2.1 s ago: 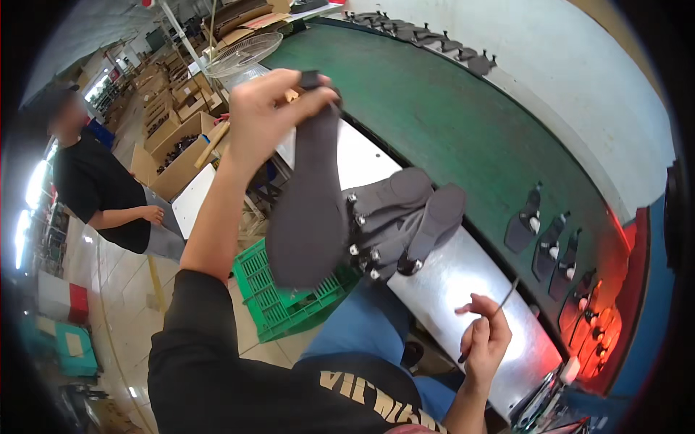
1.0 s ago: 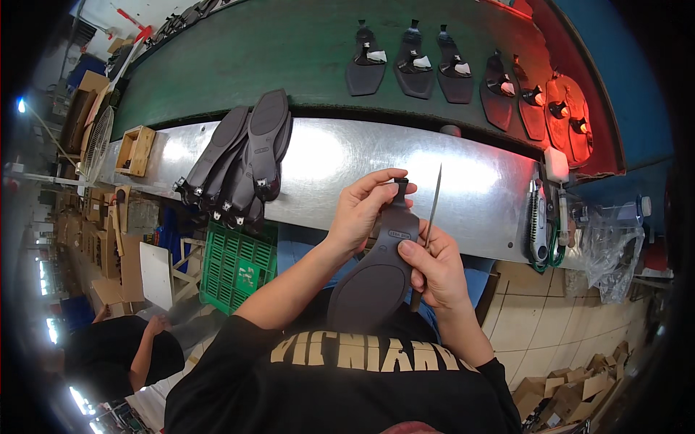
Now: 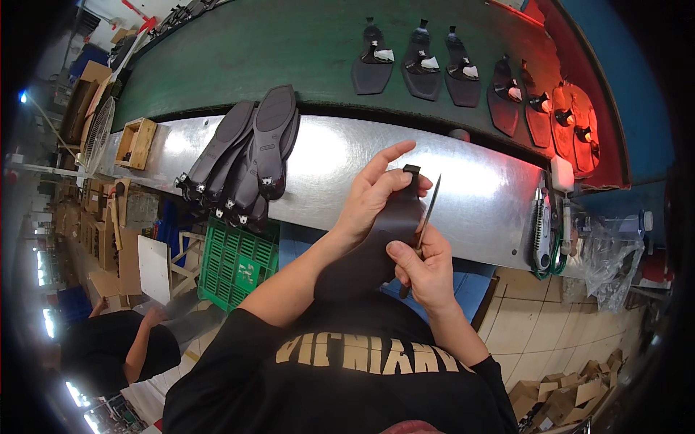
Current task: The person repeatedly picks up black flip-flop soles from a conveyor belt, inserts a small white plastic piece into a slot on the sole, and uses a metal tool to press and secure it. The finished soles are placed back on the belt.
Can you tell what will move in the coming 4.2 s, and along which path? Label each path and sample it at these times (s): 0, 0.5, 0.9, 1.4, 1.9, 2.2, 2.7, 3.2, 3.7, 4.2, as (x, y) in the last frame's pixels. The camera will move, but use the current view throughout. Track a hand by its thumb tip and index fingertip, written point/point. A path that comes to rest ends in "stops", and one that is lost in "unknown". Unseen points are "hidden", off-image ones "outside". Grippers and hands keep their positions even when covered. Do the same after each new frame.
black heeled shoe sole: (375, 245) (328, 293) (316, 293) (315, 289) (327, 292) (363, 302) (346, 286) (174, 207) (120, 247) hidden
metal tool with wooden handle: (421, 237) (416, 233) (403, 237) (413, 233) (403, 216) (402, 214) (390, 219) (465, 184) (478, 179) (470, 166)
left hand: (401, 170)/(417, 162) (347, 168)/(403, 212) (347, 174)/(394, 218) (349, 177)/(394, 212) (340, 170)/(400, 195) (352, 180)/(394, 201) (345, 175)/(391, 190) (104, 196)/(116, 180) (103, 290)/(103, 277) (114, 265)/(119, 249)
right hand: (394, 241)/(390, 230) (423, 242)/(414, 207) (407, 246)/(397, 213) (413, 237)/(405, 218) (404, 226)/(408, 227) (402, 225)/(409, 225) (396, 230)/(400, 230) (454, 161)/(452, 181) (469, 158)/(466, 173) (471, 156)/(466, 159)

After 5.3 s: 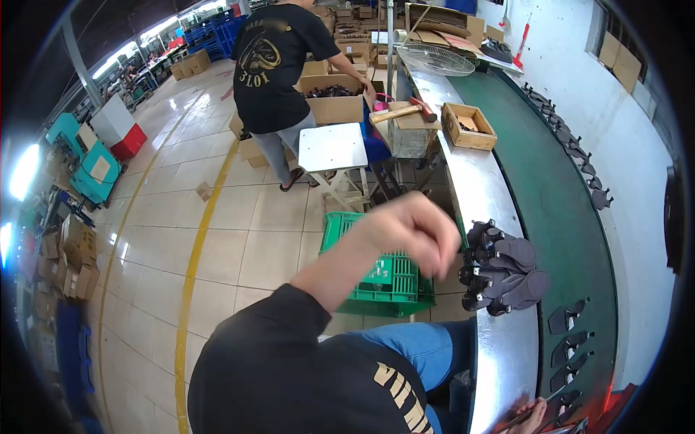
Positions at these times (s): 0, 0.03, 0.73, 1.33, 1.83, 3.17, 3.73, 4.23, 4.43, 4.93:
metal tool with wooden handle: (538, 407) (540, 402) (549, 402) (551, 400) (540, 407) (544, 406) (540, 404) (539, 396) (538, 393) (539, 382)
left hand: (424, 256)/(430, 257) (424, 294)/(436, 295) (439, 430)/outside outside outside outside outside outside outside unknown
right hand: (532, 403)/(536, 398) (537, 398)/(539, 394) (562, 388)/(557, 389) (562, 383)/(557, 383) (556, 390)/(551, 389) (559, 386)/(555, 385) (554, 390)/(550, 388) (553, 383)/(550, 385) (551, 384)/(548, 381) (552, 375)/(549, 371)

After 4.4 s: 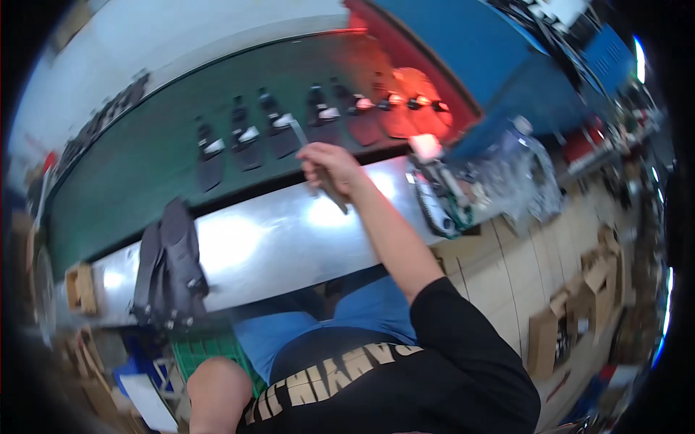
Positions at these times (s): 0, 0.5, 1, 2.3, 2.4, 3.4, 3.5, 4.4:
metal tool with wooden handle: (318, 168) (302, 172) (322, 167) (322, 175) (321, 175) (367, 198) (376, 204) (369, 192)
stack of black heeled soles: (170, 266) (170, 266) (170, 266) (133, 291) (130, 291) stops
right hand: (306, 152)/(302, 157) (295, 154)/(289, 161) (313, 144)/(307, 150) (307, 159)/(302, 163) (307, 160)/(302, 164) (356, 185)/(350, 168) (366, 191)/(360, 176) (363, 188)/(358, 174)

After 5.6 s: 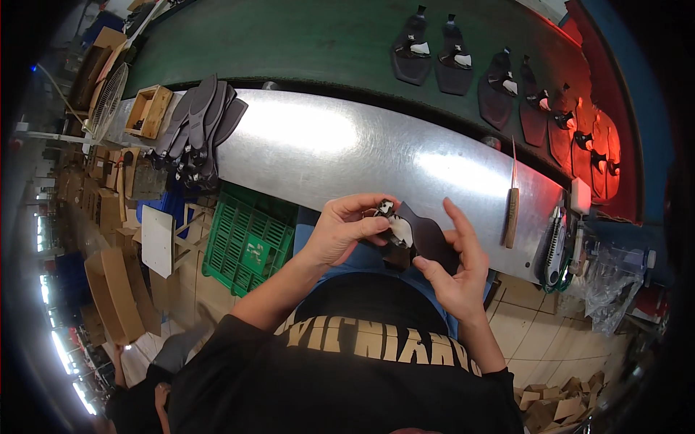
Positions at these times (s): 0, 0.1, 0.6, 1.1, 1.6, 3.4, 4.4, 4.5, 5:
black heeled shoe sole: (415, 237) (415, 240) (417, 242) (419, 248) (435, 260) (425, 249) (399, 263) (400, 270) (410, 189)
left hand: (384, 223)/(392, 203) (382, 225)/(391, 204) (389, 230)/(399, 206) (387, 243)/(396, 216) (382, 250)/(399, 230) (388, 232)/(407, 214) (395, 247)/(402, 247) (399, 246)/(403, 248) (355, 186)/(378, 171)
right hand: (419, 258)/(435, 224) (418, 261)/(432, 223) (420, 264)/(429, 230) (423, 263)/(427, 231) (418, 268)/(424, 235) (408, 264)/(413, 251) (408, 259)/(415, 252) (413, 257)/(416, 252) (553, 171)/(562, 149)

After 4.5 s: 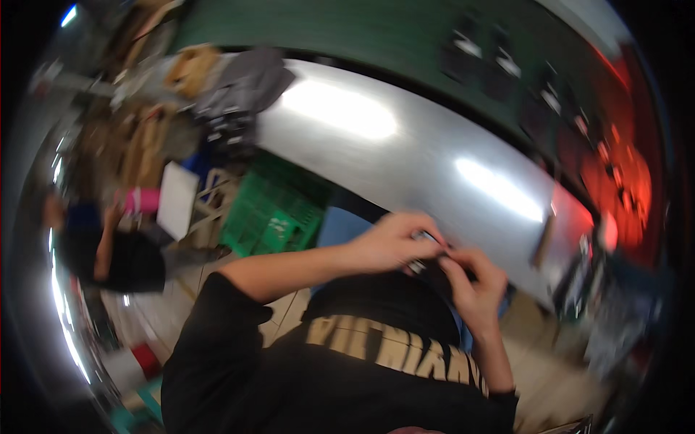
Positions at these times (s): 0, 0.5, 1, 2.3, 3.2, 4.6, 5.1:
metal tool with wooden handle: (547, 222) (547, 222) (547, 222) (435, 237) (419, 259) (464, 212) (548, 211)
black heeled shoe sole: (434, 271) (471, 191) (444, 163) (481, 180) (494, 173) (370, 88) hidden
left hand: (440, 247)/(442, 250) (416, 177)/(439, 167) (401, 168)/(414, 161) (411, 149)/(437, 181) (389, 139)/(423, 177) (335, 81)/(367, 100) (222, 56)/(220, 59)
right hand: (450, 261)/(454, 257) (596, 207)/(607, 189) (552, 208)/(561, 195) (442, 240)/(447, 204) (437, 259)/(437, 248) (463, 216)/(456, 214) (547, 219)/(548, 206)

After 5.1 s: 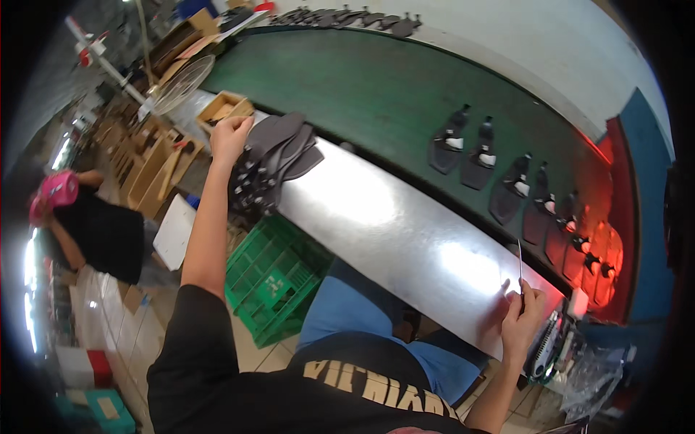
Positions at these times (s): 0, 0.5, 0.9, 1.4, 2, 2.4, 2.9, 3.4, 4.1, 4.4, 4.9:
metal tool with wooden handle: (521, 289) (537, 313) (548, 312) (543, 321) stops
black heeled shoe sole: (448, 143) (451, 140) (472, 155) (448, 297) (443, 314) (444, 315) (445, 320) (447, 330) (447, 331) (440, 333) (435, 331)
left hand: (258, 120)/(254, 122) (447, 142)/(443, 129) (458, 152)/(457, 142) (420, 289)/(433, 273) (421, 304)/(435, 285) (423, 306)/(437, 288) (422, 309)/(437, 291) (415, 323)/(436, 307) (415, 318)/(442, 304) (414, 319)/(439, 305) (413, 319)/(436, 308)
right hand: (520, 296)/(522, 285) (532, 320)/(546, 300) (534, 311)/(530, 307) (458, 326)/(484, 314) (441, 332)/(454, 310) (441, 332)/(453, 310) (444, 335)/(456, 311) (444, 341)/(453, 316) (438, 341)/(448, 318) (435, 343)/(436, 330) (421, 348)/(430, 333)

